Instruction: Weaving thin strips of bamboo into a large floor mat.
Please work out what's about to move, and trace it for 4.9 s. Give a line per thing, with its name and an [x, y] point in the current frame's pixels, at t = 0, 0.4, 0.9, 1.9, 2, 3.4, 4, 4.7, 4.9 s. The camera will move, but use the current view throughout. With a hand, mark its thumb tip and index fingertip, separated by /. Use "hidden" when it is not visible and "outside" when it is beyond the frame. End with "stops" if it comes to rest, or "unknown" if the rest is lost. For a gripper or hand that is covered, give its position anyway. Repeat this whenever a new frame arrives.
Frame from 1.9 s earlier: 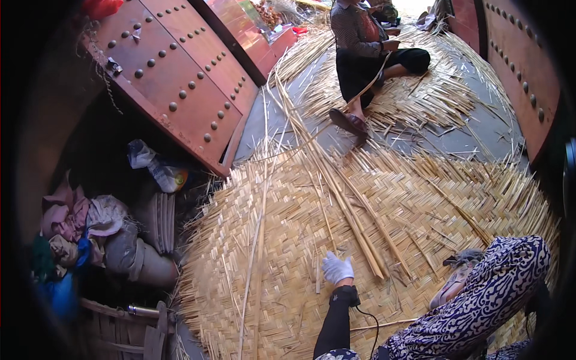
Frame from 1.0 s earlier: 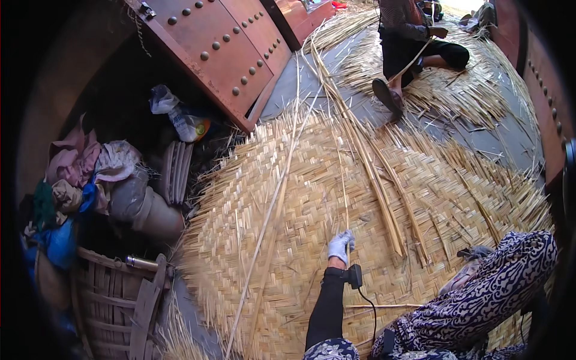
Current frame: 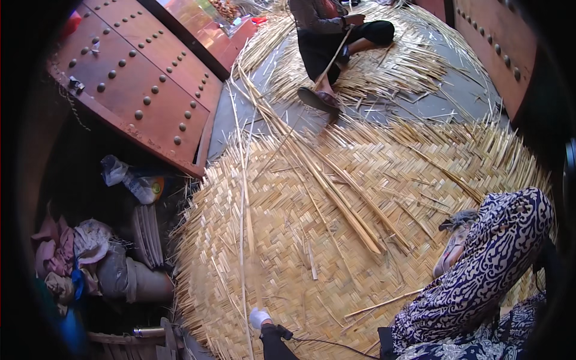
flat bamboo strip: hidden hidden hidden [515, 228] [515, 228] [544, 253] hidden hidden hidden
left hand: [264, 307]/[260, 311] [312, 257]/[303, 257] [346, 227]/[342, 218] [452, 226]/[451, 222] [470, 225]/[464, 223] [457, 213]/[454, 217] [450, 206]/[449, 210] [461, 197]/[458, 199] [461, 195]/[459, 201]
right hand: [502, 245]/[502, 243] [504, 250]/[504, 248] [514, 252]/[514, 249] [492, 238]/[492, 238] [495, 237]/[494, 236] [522, 231]/[521, 231] [476, 223]/[477, 224] [488, 233]/[485, 230] [480, 230]/[478, 229]

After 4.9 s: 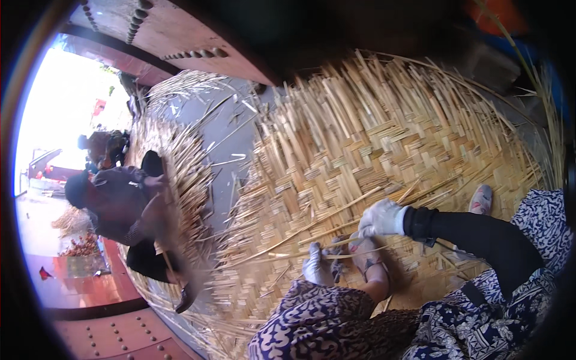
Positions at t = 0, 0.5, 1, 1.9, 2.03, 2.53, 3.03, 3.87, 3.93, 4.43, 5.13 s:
bunch of short bamboo strips: [317, 256] [313, 252] [316, 234] [299, 232] [304, 202] hidden hidden hidden hidden hidden hidden
left hand: [313, 245]/[319, 247] [307, 242]/[315, 240] [310, 232]/[319, 232] [273, 228]/[277, 215] [211, 206]/[225, 201] unknown
right hand: [364, 232]/[363, 229] [358, 202]/[358, 201] [355, 224]/[357, 216] [315, 172]/[303, 140] [314, 181]/[334, 66] [271, 151]/[243, 124] outside [366, 79]/[349, 66] [368, 85]/[352, 68] [380, 87]/[390, 79] [330, 141]/[330, 121]

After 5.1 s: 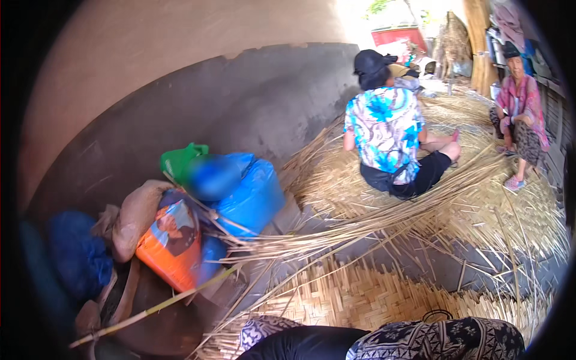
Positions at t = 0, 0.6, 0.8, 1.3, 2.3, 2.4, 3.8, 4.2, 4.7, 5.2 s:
left hand: [181, 206]/[185, 197] outside outside outside outside outside outside outside outside outside

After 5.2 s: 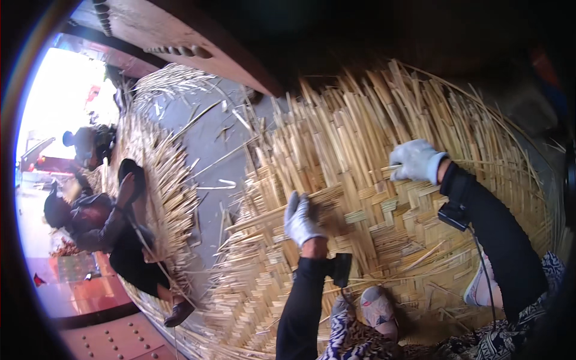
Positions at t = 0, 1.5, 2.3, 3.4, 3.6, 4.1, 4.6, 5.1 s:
bunch of short bamboo strips: [284, 210] [282, 202] [276, 188] [283, 210] [290, 208] [262, 203] [297, 137] [256, 194]
long thin bamboo strip: [450, 162] [452, 145] [450, 156] [455, 156] [464, 151] [436, 128] stops
left hand: [303, 197]/[293, 193] [274, 198]/[280, 199] [281, 187]/[281, 184] [284, 198]/[288, 195] [287, 198]/[294, 198] [271, 196]/[277, 188] [302, 172]/[301, 172] [278, 189]/[276, 181]
right hand: [394, 171]/[397, 166] [393, 172]/[391, 162] [387, 171]/[393, 166] [402, 171]/[403, 170] [412, 167]/[412, 164] [314, 200]/[317, 190] [319, 178]/[334, 176] [334, 190]/[326, 183]

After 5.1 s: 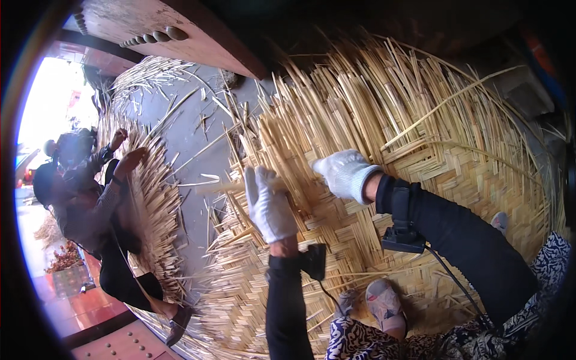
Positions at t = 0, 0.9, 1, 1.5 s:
bunch of short bamboo strips: [243, 186] [255, 215] [251, 221] [235, 217]
left hand: [268, 179]/[264, 170] [260, 206]/[259, 197] [259, 206]/[258, 196] [213, 218]/[226, 207]
right hand: [330, 176]/[320, 169] [330, 178]/[324, 172] [329, 174]/[322, 170] [265, 215]/[267, 207]

